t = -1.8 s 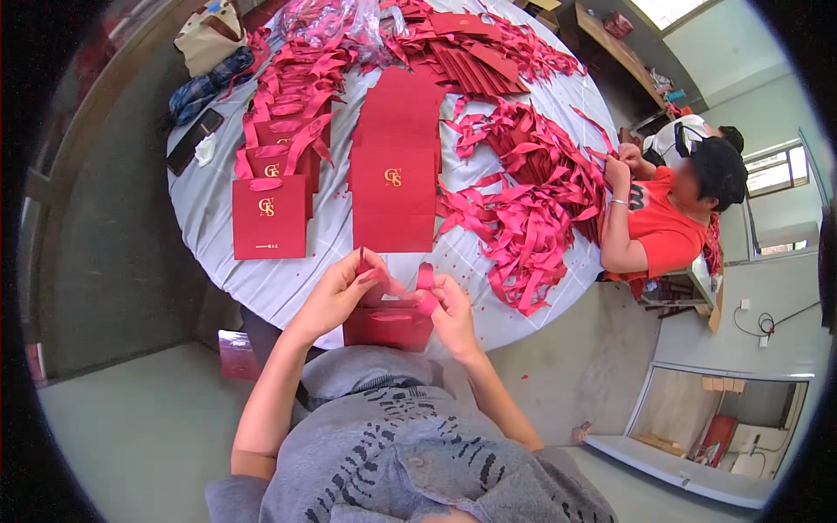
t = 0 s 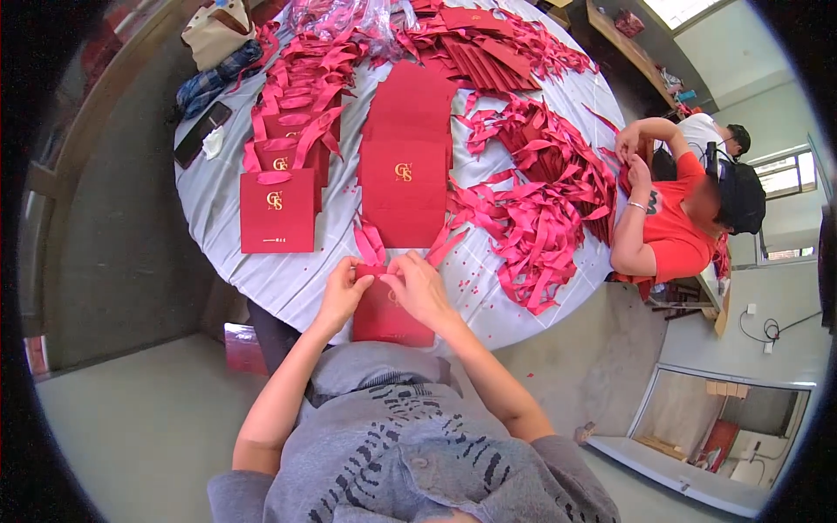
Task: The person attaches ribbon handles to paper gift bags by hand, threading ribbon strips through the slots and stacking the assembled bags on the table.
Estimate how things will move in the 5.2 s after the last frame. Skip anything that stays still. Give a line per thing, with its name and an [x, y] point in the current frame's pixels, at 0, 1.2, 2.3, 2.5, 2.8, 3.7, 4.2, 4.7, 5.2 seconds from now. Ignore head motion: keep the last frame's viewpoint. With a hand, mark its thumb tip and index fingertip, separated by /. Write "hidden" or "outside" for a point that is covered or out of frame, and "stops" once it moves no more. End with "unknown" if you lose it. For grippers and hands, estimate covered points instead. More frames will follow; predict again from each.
red gift bag with pink ribbon handles: [394, 309] [398, 313] [325, 287] [267, 234] [277, 227] [275, 198] [291, 178] stops
left hand: [370, 277]/[366, 265] [380, 284]/[376, 274] [318, 250]/[319, 237] [250, 204]/[227, 188] [271, 207]/[247, 195] [268, 178]/[243, 173] [272, 175]/[255, 170] [251, 215]/[228, 203] [283, 284]/[276, 268]
right hand: [387, 277]/[396, 273] [381, 267]/[389, 262] [383, 239]/[375, 233] [307, 207]/[323, 179] [308, 221]/[332, 185] [308, 181]/[329, 162] [305, 172]/[328, 140] [311, 248]/[321, 214] [483, 268]/[487, 257]

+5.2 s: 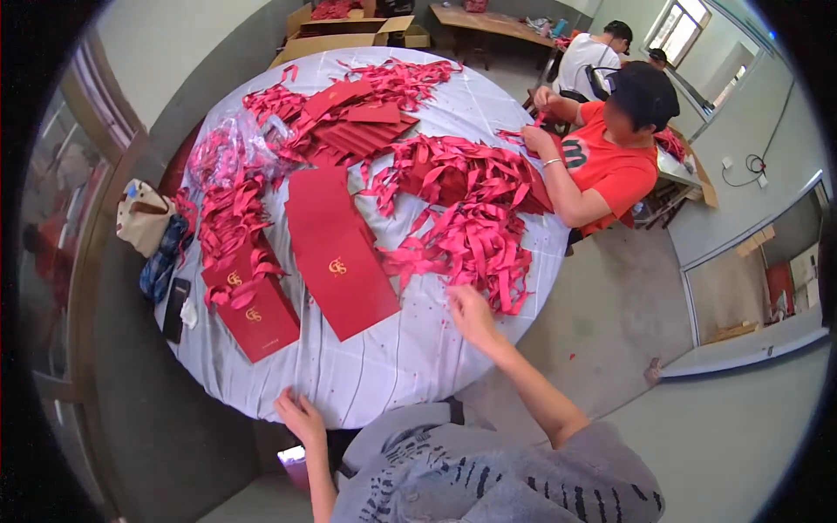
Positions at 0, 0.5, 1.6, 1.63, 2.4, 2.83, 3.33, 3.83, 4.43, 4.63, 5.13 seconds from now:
red gift bag with gold logo: [348, 284] [348, 284] [348, 284] [348, 284] [352, 284] [346, 291] [370, 306] [398, 349] [288, 292] [315, 303] [330, 371]
pink ribbon strip: hidden [410, 277] [403, 379] [403, 380] [388, 362] [400, 379] [412, 395] [423, 410] [423, 371] [431, 368] [414, 352]
left hand: [302, 398]/[290, 388] [333, 382]/[334, 378] [397, 356]/[408, 373] [398, 356]/[410, 373] [322, 287]/[312, 273] [303, 280]/[298, 261] [316, 304]/[316, 284] [357, 345]/[356, 341] [264, 340]/[252, 338] [277, 342]/[269, 339] [322, 375]/[318, 365]
right hand: [452, 303]/[450, 293] [419, 299]/[422, 294] [394, 344]/[379, 345] [395, 344]/[380, 342] [359, 465]/[371, 489] outside outside [391, 342]/[378, 361] [370, 306]/[366, 313] [379, 300]/[374, 306] [313, 380]/[303, 368]

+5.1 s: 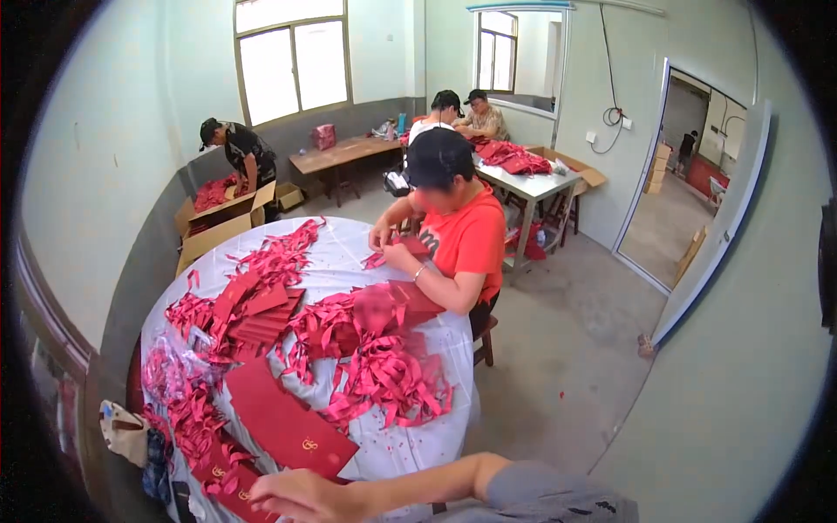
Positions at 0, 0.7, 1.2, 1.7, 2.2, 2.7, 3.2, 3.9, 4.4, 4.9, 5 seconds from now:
red gift bag with gold logo: [298, 513] [338, 509] [344, 492] [341, 507] [341, 503] [338, 501] [333, 494] [330, 488] [322, 506] [333, 505] [330, 507]
pink ribbon strip: [377, 479] [339, 469] [346, 455] [348, 492] [346, 491] [349, 496] [356, 498] [375, 477] [353, 503] [362, 490] [361, 490]
left hand: outside/[306, 517] [321, 519]/[314, 511] [322, 502]/[322, 497] [322, 507]/[327, 499] [320, 505]/[326, 496] [333, 508]/[328, 499] [337, 509]/[327, 500] [341, 510]/[332, 497] [335, 516]/[319, 508] [338, 515]/[323, 507] [340, 515]/[325, 507]
right hand: [265, 511]/[261, 508] [334, 505]/[335, 501] [349, 458]/[347, 455] [345, 497]/[347, 494] [340, 498]/[343, 495] [342, 500]/[347, 497] [346, 502]/[351, 499] [343, 500]/[344, 496] [329, 489]/[326, 486] [332, 498]/[333, 495] [330, 496]/[331, 492]

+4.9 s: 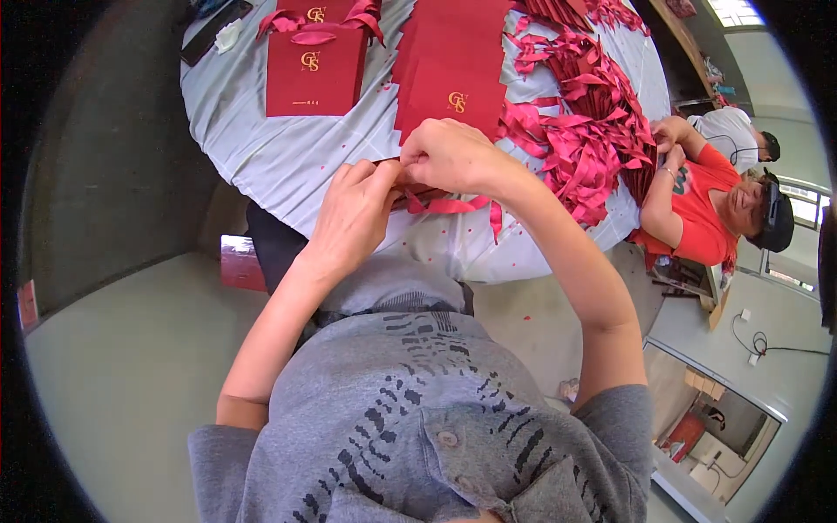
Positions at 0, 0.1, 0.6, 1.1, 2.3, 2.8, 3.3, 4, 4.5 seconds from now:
red gift bag with gold logo: [425, 190] [422, 187] [416, 200] [435, 202] [421, 195] [405, 191] [389, 192] [405, 207] [434, 204]
pink ribbon strip: [449, 205] [448, 203] [437, 216] [434, 222] [425, 211] [395, 201] [403, 196] [426, 203] [434, 225]
left hand: [391, 193]/[397, 171] [394, 196]/[403, 174] [396, 195]/[400, 174] [404, 206]/[412, 188] [400, 201]/[403, 187] [384, 191]/[385, 180] [352, 167]/[354, 153] [405, 169]/[409, 155] [436, 173]/[446, 166]
right hand: [412, 172]/[413, 168] [414, 167]/[415, 164] [402, 162]/[404, 163] [378, 125]/[385, 130] [389, 119]/[388, 120] [409, 215]/[420, 205] [455, 229]/[452, 224] [491, 188]/[486, 184] [476, 198]/[464, 203]

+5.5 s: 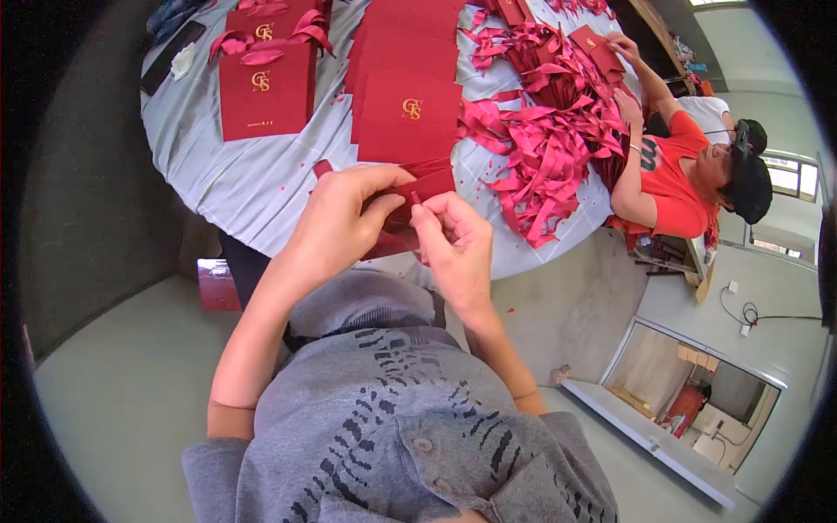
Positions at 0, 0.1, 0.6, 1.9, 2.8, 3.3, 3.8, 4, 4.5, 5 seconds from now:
red gift bag with gold logo: [403, 209] [401, 201] [384, 193] [378, 209] [379, 210] [374, 208] [367, 207] [368, 206] [377, 222] [366, 225]
pink ribbon strip: [408, 235] [414, 234] [400, 209] [395, 187] [404, 179] [406, 184] [422, 168] [421, 177] [410, 157] [366, 199]
left hand: [396, 201]/[406, 185] [396, 200]/[408, 181] [372, 199]/[384, 173] [374, 220]/[374, 200] [384, 231]/[382, 209] [377, 228]/[381, 218] [385, 227]/[382, 223] [386, 223]/[383, 217] [379, 196]/[376, 186] [326, 178]/[322, 195]
right hand: [418, 210]/[418, 220] [413, 209]/[414, 221] [399, 199]/[414, 179] [411, 135]/[406, 136] [398, 195]/[383, 188] [405, 174]/[387, 184] [406, 185]/[396, 180] [404, 191]/[394, 188] [400, 160]/[393, 167] [403, 160]/[396, 170]

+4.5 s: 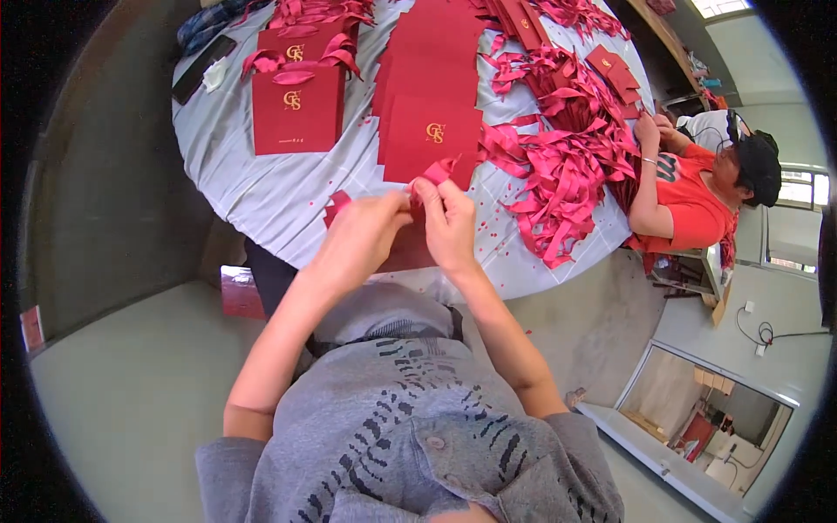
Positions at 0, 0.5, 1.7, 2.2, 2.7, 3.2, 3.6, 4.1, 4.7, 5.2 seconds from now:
red gift bag with gold logo: [399, 239] [389, 242] [392, 248] [409, 257] [405, 256] [399, 250] [389, 258] [373, 201] [391, 209] [394, 216]
pink ribbon strip: [432, 179] [389, 217] [397, 222] [396, 194] [409, 197] [399, 221] [388, 220] [341, 148] [330, 181] [371, 173]
left hand: [402, 214]/[399, 206] [351, 195]/[347, 212] [377, 216]/[374, 208] [389, 227]/[393, 186] [390, 221]/[390, 191] [380, 214]/[381, 195] [379, 216]/[383, 199] [313, 170]/[322, 150] [339, 203]/[346, 191] [351, 197]/[353, 179]
right hand: [422, 182]/[415, 188] [425, 181]/[418, 191] [431, 194]/[419, 195] [400, 209]/[395, 206] [404, 194]/[402, 190] [547, 91]/[527, 57] [624, 44]/outside [420, 254]/[433, 181] [391, 261]/[385, 224] [505, 159]/[506, 152]

